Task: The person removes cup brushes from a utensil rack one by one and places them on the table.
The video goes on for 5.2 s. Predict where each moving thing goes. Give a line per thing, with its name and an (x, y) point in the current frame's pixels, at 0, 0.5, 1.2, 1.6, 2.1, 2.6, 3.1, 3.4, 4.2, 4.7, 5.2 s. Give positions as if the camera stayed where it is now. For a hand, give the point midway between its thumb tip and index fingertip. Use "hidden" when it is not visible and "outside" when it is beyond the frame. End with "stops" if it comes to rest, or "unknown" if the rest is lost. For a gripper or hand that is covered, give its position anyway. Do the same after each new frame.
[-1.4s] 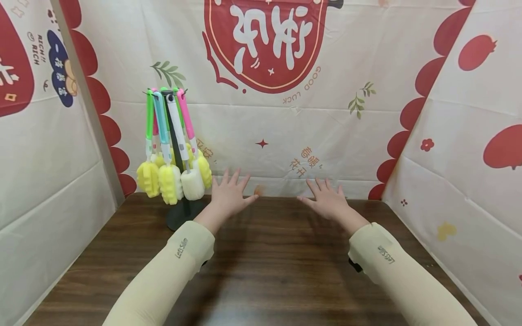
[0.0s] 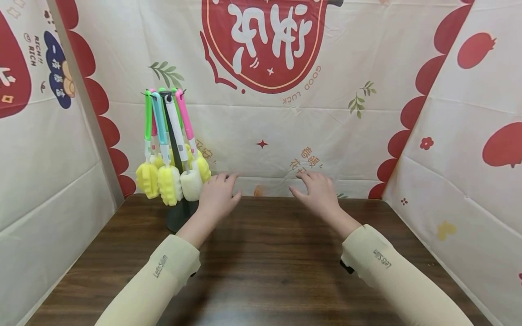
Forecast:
left hand: (247, 183) (235, 182) (220, 179) (213, 175) (200, 171) (188, 170) (176, 171) (166, 171) (159, 176) stops
right hand: (301, 182) (292, 183) (270, 183) (260, 170) (242, 150) (223, 138) (208, 126) (201, 124) (183, 113) (178, 108) (174, 101)

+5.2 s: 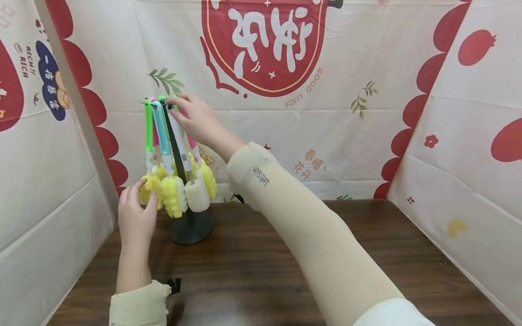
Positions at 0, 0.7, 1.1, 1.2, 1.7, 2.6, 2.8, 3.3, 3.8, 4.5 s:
green-handled yellow sponge brush: (149, 163) (151, 163) (153, 163) (153, 164) (155, 165) (151, 164) (148, 165) (138, 164) (129, 172) (109, 193)
left hand: (158, 185) (160, 186) (161, 188) (161, 189) (163, 193) (156, 192) (153, 192) (143, 192) (134, 202) (114, 227)

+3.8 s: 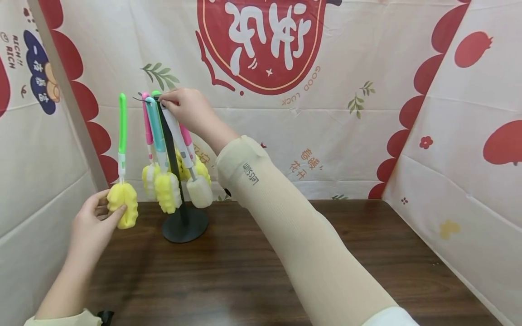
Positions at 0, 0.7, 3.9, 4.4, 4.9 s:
green-handled yellow sponge brush: (122, 168) (100, 190) (106, 267) stops
left hand: (126, 199) (105, 224) (106, 292) (107, 287) (102, 272)

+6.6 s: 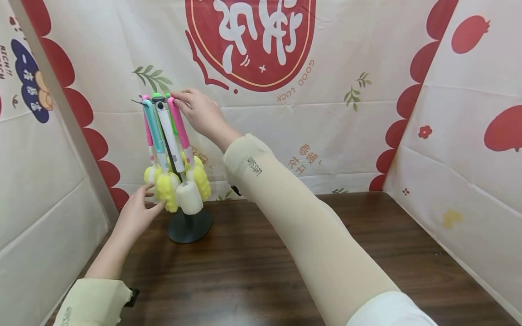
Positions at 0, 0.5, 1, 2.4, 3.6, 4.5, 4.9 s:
blue-handled yellow and white sponge brush: (163, 163) (163, 163) (170, 161) (156, 159) (142, 192) (138, 218) (142, 234)
black utensil rack: (175, 168) (174, 169) (187, 168) stops
left hand: (168, 192) (173, 190) (176, 185) (159, 187) (142, 226) (134, 249) (136, 263)
right hand: (180, 99) (181, 101) (185, 101) (188, 103) stops

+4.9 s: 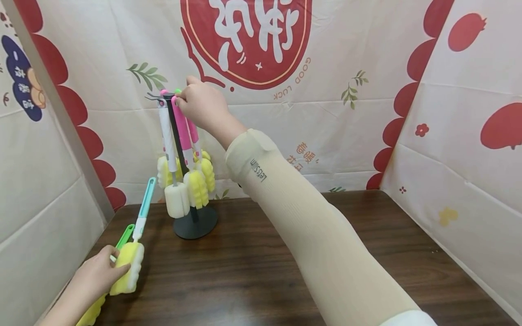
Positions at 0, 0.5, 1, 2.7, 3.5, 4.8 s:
blue-handled yellow and white sponge brush: (138, 233) (143, 245) (142, 254) (139, 261) (133, 258) (133, 258)
left hand: (132, 261) (137, 271) (136, 278) (137, 281) (145, 259) (171, 183)

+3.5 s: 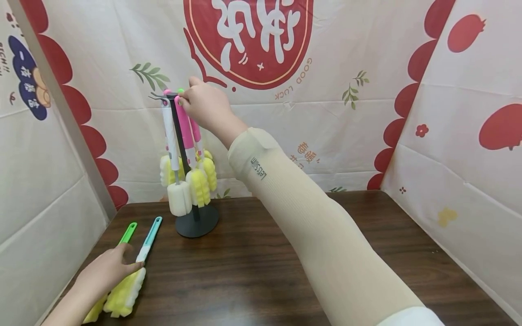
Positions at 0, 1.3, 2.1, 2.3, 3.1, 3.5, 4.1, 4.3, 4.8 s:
left hand: (148, 258) (174, 182) (167, 158) (164, 150) (158, 112) (158, 99) (166, 96) (168, 98) (172, 99)
right hand: (188, 104) (193, 101) (195, 124) (197, 132) (203, 161) (202, 174) (199, 186) stops

